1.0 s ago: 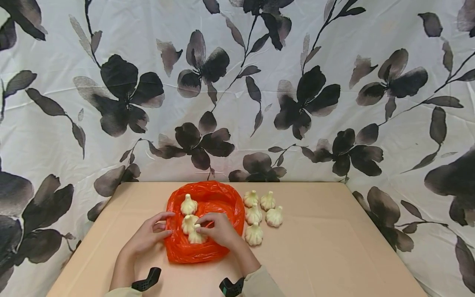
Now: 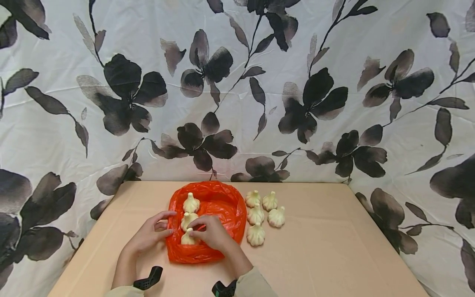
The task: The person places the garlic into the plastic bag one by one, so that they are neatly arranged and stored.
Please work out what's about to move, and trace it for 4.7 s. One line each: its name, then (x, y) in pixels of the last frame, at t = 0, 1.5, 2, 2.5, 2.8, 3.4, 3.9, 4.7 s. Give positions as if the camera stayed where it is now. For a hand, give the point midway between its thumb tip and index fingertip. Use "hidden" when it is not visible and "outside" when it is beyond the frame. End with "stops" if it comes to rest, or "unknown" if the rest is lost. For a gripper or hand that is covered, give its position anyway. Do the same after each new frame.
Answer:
right hand: (185, 233) (193, 227) (202, 224) (209, 222) (214, 221) (223, 218) (236, 212) (248, 211)

